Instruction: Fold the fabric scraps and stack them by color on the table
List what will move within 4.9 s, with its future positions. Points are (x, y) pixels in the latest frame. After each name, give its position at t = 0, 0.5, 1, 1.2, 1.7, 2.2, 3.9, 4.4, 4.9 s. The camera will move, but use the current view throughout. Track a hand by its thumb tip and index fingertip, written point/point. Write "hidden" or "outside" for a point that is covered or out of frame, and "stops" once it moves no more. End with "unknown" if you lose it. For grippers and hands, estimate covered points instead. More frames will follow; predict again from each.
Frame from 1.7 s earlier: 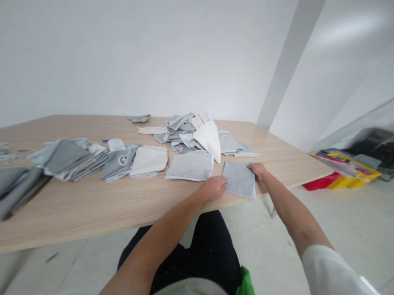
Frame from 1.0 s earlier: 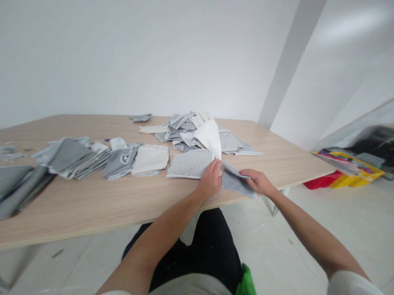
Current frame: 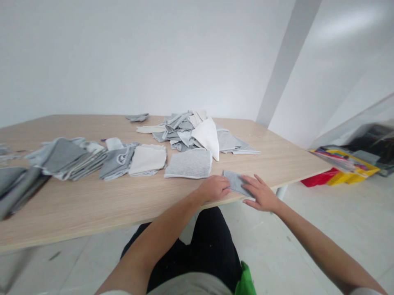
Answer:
grey fabric piece: (237, 184) (237, 182) (237, 188) (233, 187) (217, 183) (194, 165) stops
cream fabric piece: (207, 136) (207, 136) (207, 136) (207, 136) (207, 136) (207, 136) hidden (176, 267) (204, 282)
left hand: (230, 190)/(231, 188) (231, 192)/(227, 192) (226, 196)/(229, 186) (218, 193)/(222, 183) (202, 189)/(203, 191) (190, 168)/(187, 171) (167, 182)/(168, 175) (194, 272)/(200, 261) outside/(203, 271)
right hand: (244, 202)/(240, 187) (256, 191)/(243, 187) (253, 188)/(245, 184) (249, 183)/(242, 181) (229, 169)/(224, 163) (204, 159)/(205, 153) unknown

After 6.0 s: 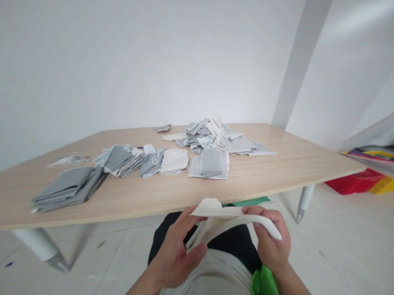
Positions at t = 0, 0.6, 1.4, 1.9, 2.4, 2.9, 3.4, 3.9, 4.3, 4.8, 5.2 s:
cream fabric piece: (229, 220) (221, 232) (226, 233) (222, 210) (226, 224) (230, 215) (215, 236) (223, 233) (218, 226) (214, 234) (208, 231)
left hand: (204, 235)/(207, 216) (193, 211)/(200, 211) (195, 203)/(197, 190) (188, 176)/(193, 162) (197, 170)/(185, 150) (221, 234)/(223, 225) (197, 221)/(200, 204) (216, 224)/(216, 213) (215, 232)/(223, 212) (183, 214)/(187, 203) (185, 211)/(185, 204)
right hand: (256, 222)/(259, 222) (253, 218)/(251, 204) unknown

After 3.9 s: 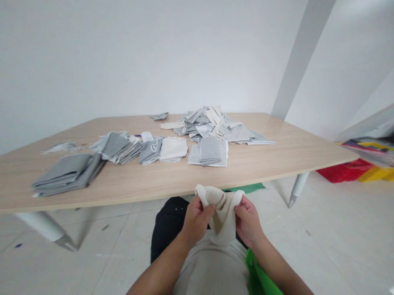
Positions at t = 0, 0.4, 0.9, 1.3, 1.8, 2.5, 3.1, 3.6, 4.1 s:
cream fabric piece: (222, 212) (218, 207) (213, 213) (208, 210) (203, 205) (203, 214) (207, 210) (213, 222) (221, 224)
left hand: (215, 205)/(215, 196) (214, 212)/(222, 195) (184, 196)/(188, 187) (186, 193)/(185, 187) (162, 197)/(160, 188) (157, 194)/(150, 185) (157, 199)/(155, 186) (163, 216)/(166, 211) (163, 231)/(174, 231)
right hand: (232, 208)/(229, 197) (221, 214)/(225, 196) (241, 201)/(241, 193) (233, 201)/(233, 190) (244, 193)/(238, 188) unknown

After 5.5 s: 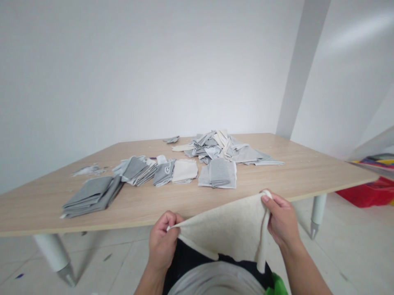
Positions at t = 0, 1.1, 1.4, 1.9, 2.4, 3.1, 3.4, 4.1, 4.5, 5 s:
cream fabric piece: (229, 230) (214, 229) (214, 233) (203, 247) (201, 246) (211, 231) (216, 247) (222, 226) (221, 226) (225, 224)
left hand: (181, 228)/(171, 230) (165, 224)/(161, 223) (164, 224)/(160, 224) (162, 223)/(157, 222) (178, 218)/(172, 218) (156, 214)/(151, 214) (163, 213)/(160, 211) (189, 198)/(186, 197) (190, 198)/(186, 197) (187, 197)/(187, 194)
right hand: (262, 198)/(261, 201) (257, 203)/(258, 194) (257, 210)/(257, 207) (261, 205)/(262, 205) unknown

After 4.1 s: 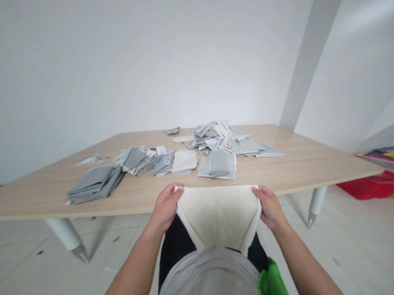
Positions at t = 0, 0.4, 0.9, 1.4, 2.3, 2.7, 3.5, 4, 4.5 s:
cream fabric piece: (219, 216) (218, 216) (222, 214) (222, 168) (220, 169) (220, 174) (218, 188) (216, 190) (215, 178)
left hand: (187, 188)/(183, 187) (187, 188)/(184, 187) (184, 188)/(184, 184) (189, 152)/(188, 153) (188, 178)/(194, 176) (191, 190)/(195, 189) (185, 206)/(191, 205) (183, 208)/(190, 206) (189, 173)/(189, 175)
right hand: (252, 189)/(253, 192) (252, 192)/(253, 196) (260, 185)/(261, 187) (256, 148)/(260, 154) (252, 180)/(248, 178) (252, 191)/(248, 189) (254, 207)/(248, 203) (249, 204)/(244, 200) (240, 169)/(242, 172)

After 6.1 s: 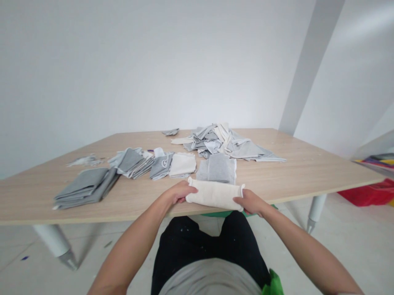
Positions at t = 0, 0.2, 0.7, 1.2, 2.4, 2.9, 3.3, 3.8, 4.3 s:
cream fabric piece: (215, 194) (210, 195) (198, 196) (197, 194) (210, 209) (211, 216) (213, 210) (206, 205) (197, 216)
left hand: (196, 192)/(194, 193) (191, 192)/(191, 191) (180, 189)/(181, 188) (180, 196)/(179, 194) (182, 234)/(202, 209) (184, 247)/(196, 213) (203, 243)/(199, 230) (196, 223)/(194, 215) (198, 217)/(183, 198)
right hand: (234, 200)/(234, 201) (232, 204)/(237, 212) (214, 210)/(209, 219) (216, 203)/(215, 205) (227, 186)/(216, 183) (224, 179)/(220, 168) (221, 177)/(218, 171) (219, 179)/(218, 174) (202, 193)/(198, 188)

